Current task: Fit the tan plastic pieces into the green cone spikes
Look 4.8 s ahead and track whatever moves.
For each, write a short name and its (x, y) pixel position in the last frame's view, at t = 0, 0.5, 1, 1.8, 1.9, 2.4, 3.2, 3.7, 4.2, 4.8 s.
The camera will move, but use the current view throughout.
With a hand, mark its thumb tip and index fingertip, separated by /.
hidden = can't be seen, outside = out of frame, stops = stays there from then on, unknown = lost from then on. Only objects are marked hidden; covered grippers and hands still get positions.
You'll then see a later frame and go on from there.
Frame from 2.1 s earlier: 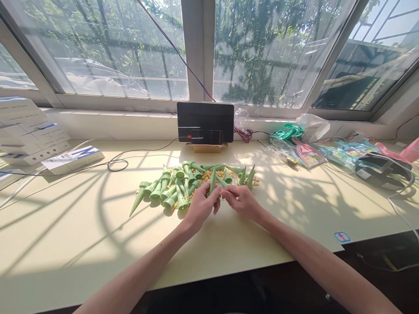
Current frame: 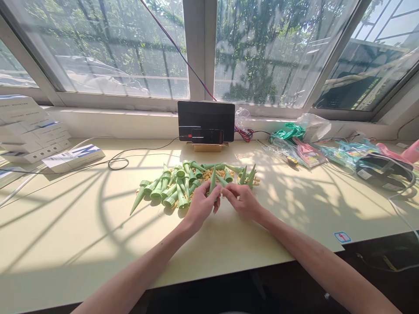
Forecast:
left hand: (224, 184)/(216, 195) (222, 183)/(218, 192) (223, 184)/(217, 195) (224, 185)/(219, 194) (224, 185)/(219, 194) (224, 183)/(220, 195) (228, 186)/(225, 194) (222, 182)/(219, 192) stops
right hand: (223, 190)/(226, 200) (221, 192)/(222, 194) (222, 191)/(226, 199) (220, 193)/(221, 200) (221, 193)/(223, 202) (222, 190)/(230, 203) (228, 183)/(237, 209) (221, 193)/(224, 191) (223, 189)/(226, 197) (223, 190)/(226, 199)

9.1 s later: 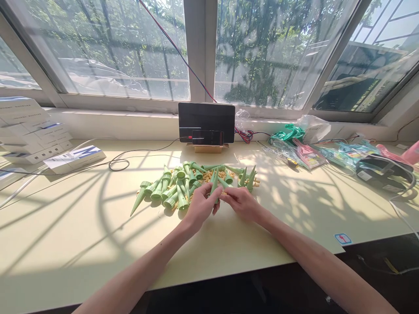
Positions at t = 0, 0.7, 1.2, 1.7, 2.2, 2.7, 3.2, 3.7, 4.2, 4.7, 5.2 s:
right hand: (221, 195)/(229, 206) (221, 193)/(230, 206) (223, 194)/(224, 197) (222, 194)/(223, 200) (221, 194)/(224, 200) (221, 193)/(225, 200) (221, 193)/(225, 200) (220, 194)/(225, 199) (220, 193)/(224, 199) (220, 193)/(224, 200) (223, 190)/(223, 183)

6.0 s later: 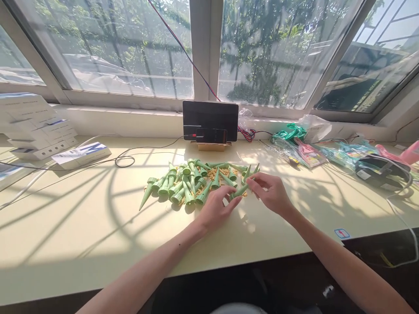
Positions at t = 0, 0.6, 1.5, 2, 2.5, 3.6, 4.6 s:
green cone spike: (240, 191) (260, 188) (253, 189) (253, 189) hidden hidden hidden
left hand: (241, 197)/(238, 194) (238, 205)/(239, 211) (238, 208)/(235, 219) (239, 205)/(234, 217) (238, 205)/(229, 218) (239, 206)/(230, 216) (238, 198)/(224, 212)
right hand: (246, 181)/(247, 186) (265, 176)/(265, 183) (253, 179)/(257, 183) (256, 175)/(259, 184) (228, 169)/(230, 179) (227, 178)/(223, 172) unknown

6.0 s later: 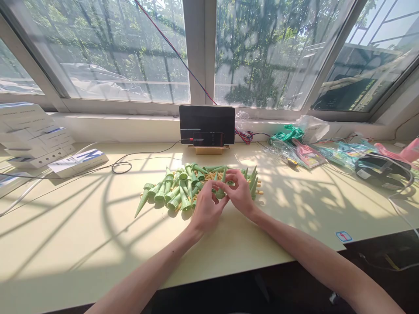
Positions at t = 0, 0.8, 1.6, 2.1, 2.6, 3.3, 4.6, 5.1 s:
green cone spike: (222, 185) (213, 178) (216, 177) (211, 176) (209, 176) (214, 174) (210, 174) (210, 173)
left hand: (228, 195)/(222, 189) (208, 179)/(213, 179) (215, 178)/(221, 185) (212, 178)/(216, 182) (208, 177)/(214, 183) (216, 180)/(217, 188) stops
right hand: (219, 182)/(225, 174) (221, 190)/(215, 186) (221, 190)/(219, 192) (220, 187)/(220, 190) (222, 180)/(218, 181) (223, 181)/(223, 181) stops

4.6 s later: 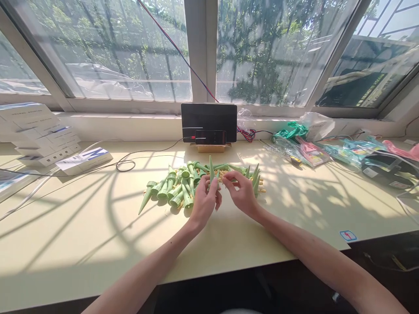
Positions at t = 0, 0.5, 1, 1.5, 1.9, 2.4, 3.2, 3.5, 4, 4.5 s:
green cone spike: (211, 171) (212, 171) (213, 173) (213, 172) (216, 172) (217, 174) (216, 173) (217, 174) (218, 174) (218, 178)
left hand: (219, 177)/(218, 182) (221, 178)/(218, 183) (226, 182)/(219, 182) (222, 179)/(221, 182) (223, 181)/(220, 174) (223, 183)/(219, 174) (224, 183)/(222, 177) (224, 183)/(221, 176) (221, 183)/(220, 174) (229, 192)/(221, 175)
right hand: (224, 179)/(223, 180) (224, 179)/(224, 180) (224, 178)/(225, 180) (223, 179)/(222, 182) (223, 180)/(222, 183) (222, 179)/(223, 186) (222, 181)/(224, 187) (223, 178)/(225, 188) (222, 180)/(226, 191) (222, 181)/(226, 193)

